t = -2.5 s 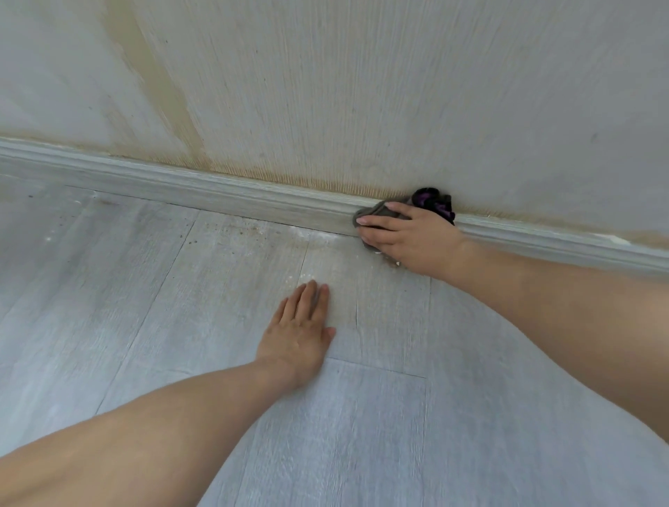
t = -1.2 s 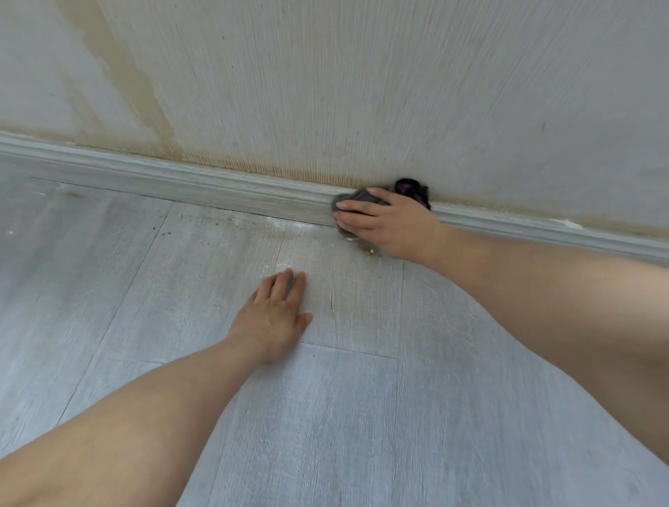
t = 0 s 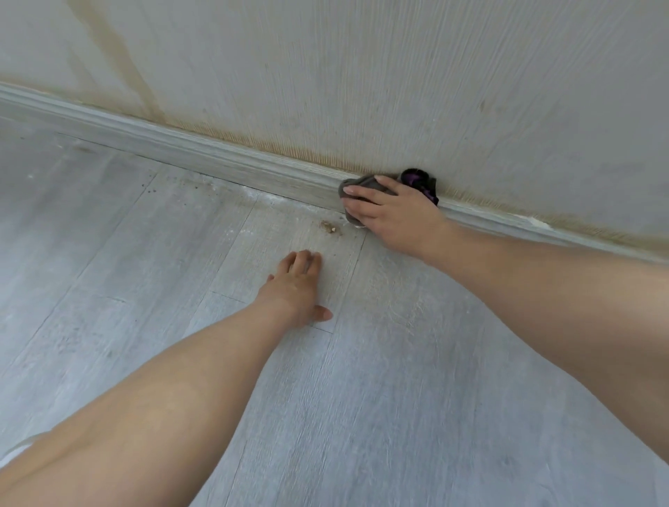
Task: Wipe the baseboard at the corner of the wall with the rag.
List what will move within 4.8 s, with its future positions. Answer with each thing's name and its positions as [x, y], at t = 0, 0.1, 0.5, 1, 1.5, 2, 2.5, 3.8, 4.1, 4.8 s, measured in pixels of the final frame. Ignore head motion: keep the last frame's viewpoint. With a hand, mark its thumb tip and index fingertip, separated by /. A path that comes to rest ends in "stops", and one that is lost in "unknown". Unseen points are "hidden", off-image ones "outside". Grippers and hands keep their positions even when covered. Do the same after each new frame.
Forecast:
gray and purple rag: [390, 195] [419, 204] [403, 199] [477, 221] [491, 226] [474, 221] [463, 217] [556, 284] [560, 291] [394, 241]
left hand: [332, 309]/[317, 247] [331, 309]/[316, 248] [335, 309]/[323, 251] [390, 330]/[384, 263] [392, 330]/[385, 262] [396, 328]/[391, 260] [398, 325]/[397, 261] [496, 281]/[505, 236] [497, 252]/[501, 219] [366, 208]/[368, 201]
right hand: [379, 217]/[366, 210] [413, 232]/[404, 225] [379, 226]/[354, 207] [452, 248]/[421, 226] [494, 265]/[465, 241] [453, 248]/[421, 224] [436, 246]/[407, 224] [570, 282]/[535, 260] [584, 270]/[554, 243] [405, 233]/[390, 207]

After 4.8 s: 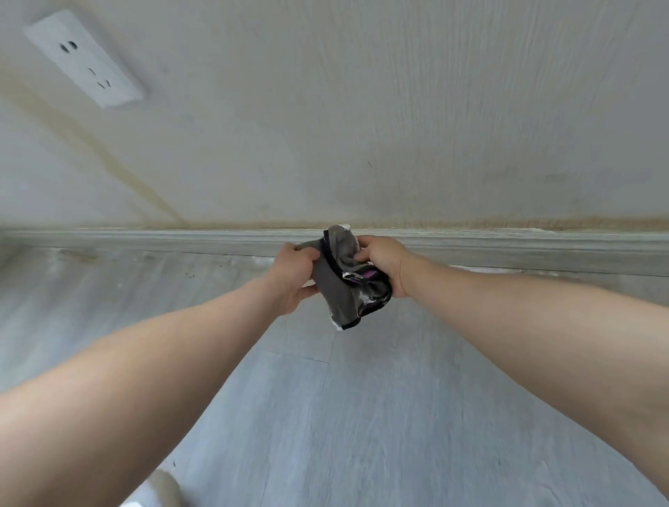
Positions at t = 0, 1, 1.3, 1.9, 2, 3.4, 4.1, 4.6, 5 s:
gray and purple rag: [347, 276] [484, 307] [465, 286] [454, 257] [456, 259] [504, 266] [477, 266] [492, 267] [530, 267]
left hand: [317, 256]/[319, 250] [487, 250]/[479, 248] [460, 241]/[446, 240] [443, 235]/[457, 234] [442, 253]/[455, 241] [478, 261]/[505, 231] [457, 254]/[480, 225] [470, 252]/[494, 224] [507, 252]/[528, 226]
right hand: [355, 268]/[335, 251] [481, 275]/[467, 268] [473, 271]/[484, 262] [461, 237]/[476, 238] [470, 233]/[470, 238] [624, 293]/[594, 237] [638, 293]/[597, 235] [645, 282]/[599, 229] [643, 285]/[603, 233]

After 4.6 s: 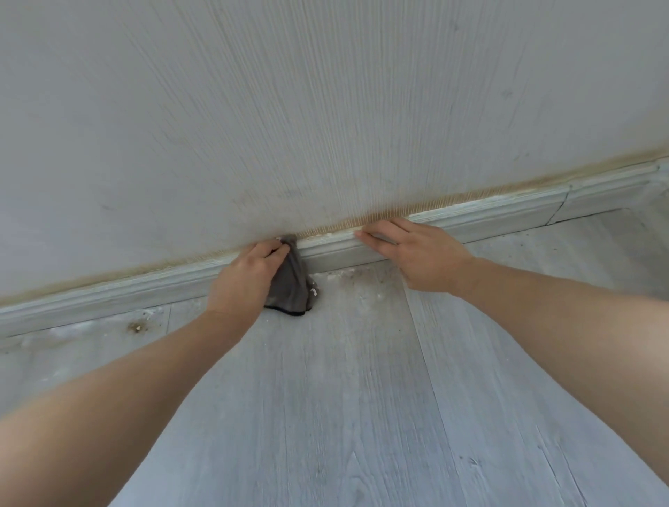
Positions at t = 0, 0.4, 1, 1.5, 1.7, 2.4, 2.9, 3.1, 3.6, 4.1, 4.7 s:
gray and purple rag: [290, 279] [320, 272] [329, 269] [352, 265] [324, 273] [334, 268] [356, 266] [385, 258] [372, 261] [392, 258] [417, 254]
left hand: [265, 271]/[282, 238] [297, 263]/[310, 234] [306, 259]/[317, 229] [335, 242]/[343, 216] [303, 258]/[314, 230] [308, 265]/[318, 242] [328, 266]/[343, 236] [357, 261]/[370, 232] [338, 268]/[355, 233] [361, 261]/[384, 225] [385, 257]/[410, 223]
right hand: [404, 262]/[361, 226] [408, 264]/[367, 228] [417, 262]/[378, 228] [443, 268]/[402, 228] [439, 249]/[400, 212] [442, 250]/[401, 209] [462, 255]/[427, 215] [507, 249]/[481, 207] [516, 251]/[513, 197] [507, 254]/[512, 190] [506, 253]/[512, 189]

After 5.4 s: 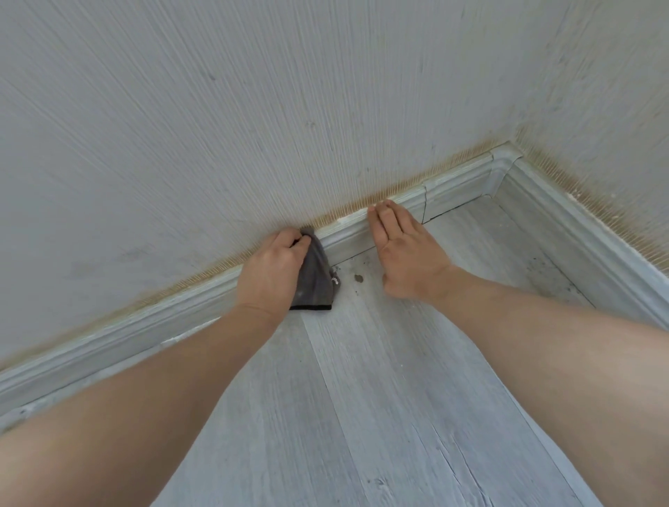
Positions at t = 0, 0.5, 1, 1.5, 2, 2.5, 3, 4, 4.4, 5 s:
gray and purple rag: [314, 273] [342, 269] [345, 283] [356, 279] [320, 252] [375, 259] [373, 263] [389, 256] [422, 243] [416, 244]
left hand: [283, 281]/[296, 249] [324, 237]/[330, 228] [309, 254]/[312, 252] [322, 262]/[329, 270] [267, 278]/[286, 238] [268, 283]/[284, 235] [270, 285]/[285, 235] [313, 268]/[330, 215] stops
right hand: [384, 262]/[372, 200] [374, 264]/[371, 204] [350, 273]/[350, 264] [337, 245]/[341, 235] [319, 260]/[313, 252] [375, 235]/[367, 231] [376, 241]/[367, 233] [393, 248]/[383, 241] [426, 201]/[418, 202] [432, 199]/[418, 200]

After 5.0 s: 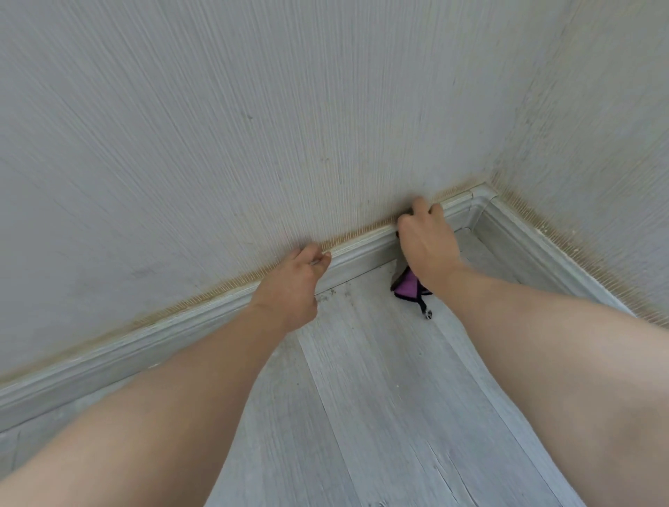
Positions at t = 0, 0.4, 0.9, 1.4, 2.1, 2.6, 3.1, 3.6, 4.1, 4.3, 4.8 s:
gray and purple rag: [408, 270] [409, 273] [415, 263] [415, 260] [411, 270] [407, 271] [397, 277] [395, 277] [345, 292] [331, 273] [401, 281]
left hand: [312, 288]/[331, 241] [324, 277]/[334, 246] [347, 267]/[370, 224] [344, 269]/[369, 225] [345, 270]/[370, 226] [344, 269]/[370, 227] [344, 269]/[369, 227] [324, 287]/[348, 239] [352, 283]/[336, 251] [355, 267]/[346, 248] [396, 284]/[420, 244]
right hand: [422, 229]/[409, 230] [413, 230]/[399, 236] [429, 227]/[417, 235] [426, 233]/[421, 233] [411, 228]/[395, 224] [411, 231]/[390, 226] [398, 233]/[383, 234] [407, 238]/[389, 244] [341, 259]/[336, 249] [343, 237]/[345, 210] [387, 249]/[387, 217]

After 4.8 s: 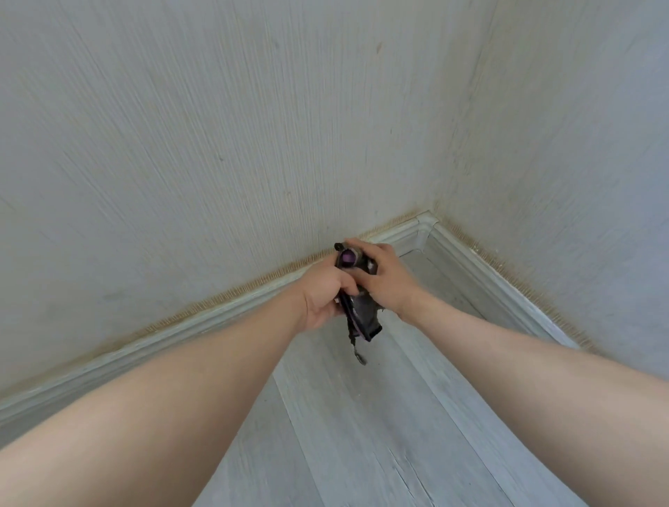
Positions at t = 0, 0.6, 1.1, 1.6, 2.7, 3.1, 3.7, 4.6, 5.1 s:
gray and purple rag: [358, 296] [364, 270] [362, 270] [379, 261] [416, 255] [393, 269] [407, 256] [382, 274] [352, 277]
left hand: [353, 298]/[372, 263] [343, 268]/[361, 246] [346, 268]/[365, 240] [349, 268]/[371, 233] [360, 269]/[382, 229] [362, 270]/[383, 230] [362, 271]/[382, 229] [361, 276]/[377, 241] [349, 284]/[334, 267]
right hand: [345, 268]/[344, 241] [378, 234]/[383, 233] [386, 236]/[383, 236] [406, 225]/[401, 226] [438, 216]/[436, 213] [409, 228]/[405, 225] [430, 220]/[425, 219] [390, 237]/[381, 237] [367, 249]/[359, 243]

